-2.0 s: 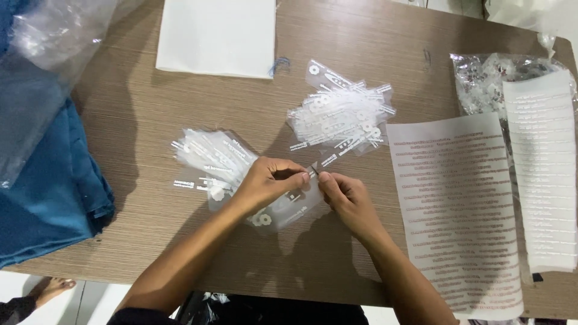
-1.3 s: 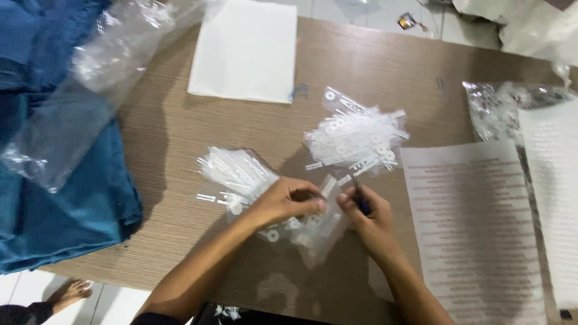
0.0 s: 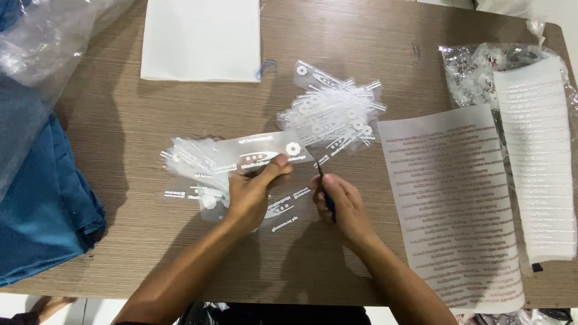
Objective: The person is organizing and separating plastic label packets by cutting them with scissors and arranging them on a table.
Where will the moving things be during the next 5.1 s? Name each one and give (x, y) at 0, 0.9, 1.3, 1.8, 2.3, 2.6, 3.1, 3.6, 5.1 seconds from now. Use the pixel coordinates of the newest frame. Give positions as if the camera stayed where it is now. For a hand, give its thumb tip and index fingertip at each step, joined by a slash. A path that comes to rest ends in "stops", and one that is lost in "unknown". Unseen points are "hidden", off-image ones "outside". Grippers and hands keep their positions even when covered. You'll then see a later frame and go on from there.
dark thread snips: (325, 190) (317, 173) (316, 173) (318, 173) (319, 172) (320, 171) (322, 172) (339, 177) (335, 201)
clear plastic label with white print: (260, 155) (267, 163) (267, 162) (269, 164) (271, 167) (273, 167) (275, 169) (279, 173) hidden
clear plastic label with white print: (282, 211) (282, 211) (282, 211) (282, 211) (282, 211) (282, 211) (282, 211) (282, 211) (278, 198)
left hand: (287, 161)/(282, 159) (292, 165)/(289, 162) (290, 164)/(290, 160) (292, 165)/(291, 160) (295, 167)/(294, 162) (297, 168)/(296, 164) (298, 171)/(297, 167) (308, 176)/(306, 174) (263, 152)/(289, 154)
right hand: (327, 174)/(312, 187) (322, 172)/(310, 192) (322, 173)/(312, 194) (324, 173)/(314, 195) (325, 173)/(315, 194) (326, 173)/(314, 194) (326, 175)/(315, 196) (322, 174)/(319, 174) (313, 196)/(306, 182)

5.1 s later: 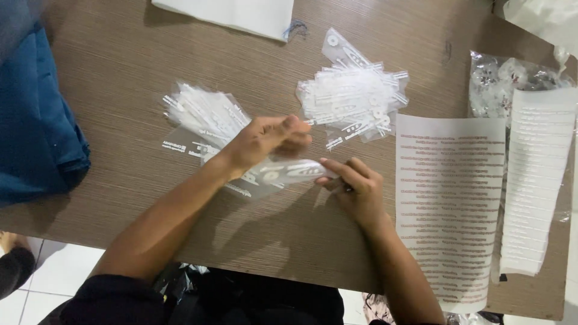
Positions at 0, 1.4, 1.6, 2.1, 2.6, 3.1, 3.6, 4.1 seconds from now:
dark thread snips: (346, 186) hidden (332, 168) (326, 170) (324, 170) (353, 178) (383, 166) (350, 176)
clear plastic label with white print: (296, 172) (298, 185) (298, 188) (296, 191) (296, 194) (307, 186) (336, 133) (297, 119)
left hand: (292, 119)/(312, 128) (319, 164)/(324, 161) (321, 165)/(326, 164) (320, 171)/(325, 170) (320, 175)/(326, 174) (324, 159)/(326, 164) (325, 153)/(329, 153) (319, 146)/(310, 134)
right hand: (323, 176)/(321, 161) (349, 172)/(334, 178) (341, 168)/(328, 185) (332, 171)/(326, 190) (330, 169)/(326, 193) (327, 177)/(330, 182) (363, 159)/(357, 159) (329, 175)/(326, 167)

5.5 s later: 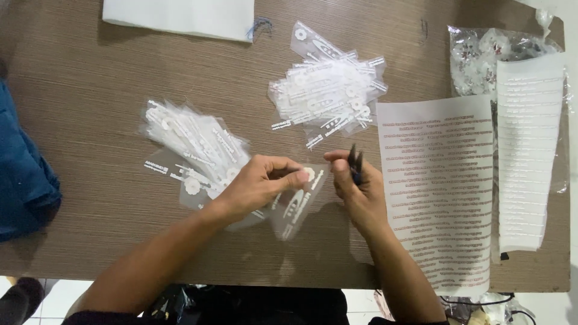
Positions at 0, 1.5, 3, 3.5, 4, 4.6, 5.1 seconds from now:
dark thread snips: (356, 166) (323, 174) (342, 172) (345, 170) (344, 179) (409, 119) (401, 113)
clear plastic label with white print: (297, 200) (279, 206) (280, 213) (279, 223) (284, 214) (341, 113) (337, 98)
left hand: (311, 176)/(312, 175) (301, 178)/(303, 174) (305, 188)/(308, 184) (307, 203)/(311, 200) (310, 188)/(310, 186) (301, 169)/(301, 164) (312, 213)/(319, 212)
right hand: (337, 162)/(326, 160) (326, 176)/(327, 195) (324, 175)/(318, 155) (323, 174)/(321, 175) (315, 185)/(314, 182) (383, 111)/(383, 117) (379, 103)/(376, 103)

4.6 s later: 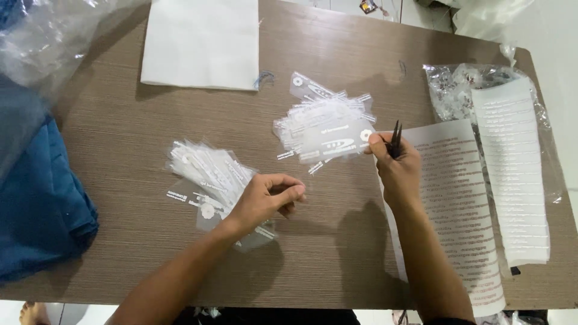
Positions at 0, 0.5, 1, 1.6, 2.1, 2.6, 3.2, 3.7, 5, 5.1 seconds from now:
dark thread snips: (395, 143) (388, 139) (319, 177) (270, 211) (267, 211) (264, 210) (259, 209) (287, 192) (348, 180) (332, 195)
clear plastic label with white print: (336, 143) (332, 131) hidden hidden hidden hidden hidden hidden hidden hidden
clear plastic label with white print: hidden hidden hidden hidden hidden hidden hidden (239, 179) (276, 161) (262, 156)
clear plastic label with white print: hidden hidden hidden hidden hidden hidden hidden (245, 184) (322, 198) (312, 226)
left hand: (304, 190)/(305, 187) (316, 227)/(323, 226) (223, 183)/(244, 211) (172, 141)/(208, 174) (202, 125)/(243, 144) (184, 119)/(227, 133) (216, 132)/(241, 142) (187, 126)/(219, 123) (283, 161)/(292, 157) (269, 153)/(278, 150)
right hand: (371, 138)/(373, 143) (367, 132)/(365, 132) (297, 175)/(300, 168) (265, 213)/(256, 193) (263, 210)/(257, 187) (248, 213)/(250, 188) (244, 221)/(250, 188) (269, 195)/(271, 176) (325, 175)/(326, 177) (311, 204)/(317, 204)

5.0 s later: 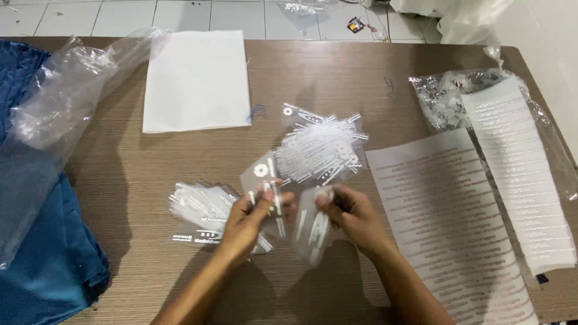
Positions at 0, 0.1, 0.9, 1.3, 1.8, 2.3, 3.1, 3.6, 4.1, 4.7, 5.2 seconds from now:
dark thread snips: (340, 203) (326, 219) (327, 203) (311, 209) (309, 211) (307, 213) (307, 218) (316, 215) (326, 212) stops
clear plastic label with white print: (266, 193) (252, 190) (278, 239) (276, 241) (276, 244) (275, 245) (276, 250) (278, 246) (284, 238) (288, 242) (290, 242)
clear plastic label with white print: (315, 224) (309, 254) (314, 274) stops
left hand: (270, 194)/(282, 186) (258, 187)/(268, 181) (292, 215)/(292, 208) (290, 213)/(289, 208) (289, 216)/(290, 211) (291, 217)/(291, 211) (296, 225)/(297, 219) (297, 221)/(297, 214) (292, 212)/(293, 205) (294, 218)/(295, 212) (298, 223)/(300, 219)
right hand: (316, 201)/(318, 202) (306, 231)/(312, 230) (331, 199)/(331, 221) (315, 207)/(321, 230) (312, 210)/(320, 233) (313, 211)/(323, 234) (308, 215)/(320, 236) (313, 203)/(320, 228) (306, 215)/(311, 223) (306, 216)/(306, 220) (307, 211)/(307, 216)

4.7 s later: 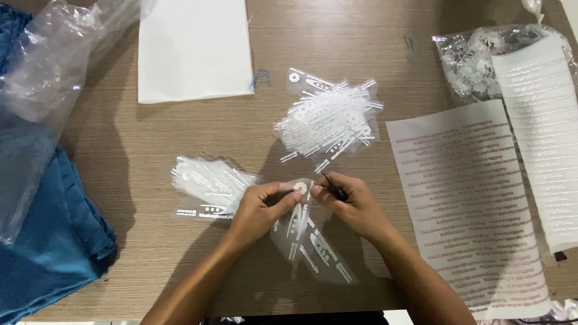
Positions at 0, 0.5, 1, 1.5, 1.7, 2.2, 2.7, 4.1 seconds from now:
dark thread snips: (336, 190) (339, 188) (348, 175) (327, 198) (331, 197) (336, 196) (321, 201) (311, 207)
clear plastic label with white print: (295, 218) (298, 218) (292, 168) (285, 172) (290, 168) (297, 156) (289, 159) (296, 169)
left hand: (302, 194)/(304, 187) (307, 200)/(309, 195) (295, 185)/(296, 178) (298, 189)/(296, 174) (299, 194)/(297, 192) (293, 193)/(295, 185) (287, 183)/(291, 177) (292, 190)/(296, 182)
right hand: (315, 192)/(315, 196) (317, 186)/(317, 192) (326, 174)/(321, 178) (303, 204)/(305, 202) (308, 200)/(308, 200) (312, 195)/(310, 198) (314, 193)/(324, 218) (312, 205)/(323, 221)

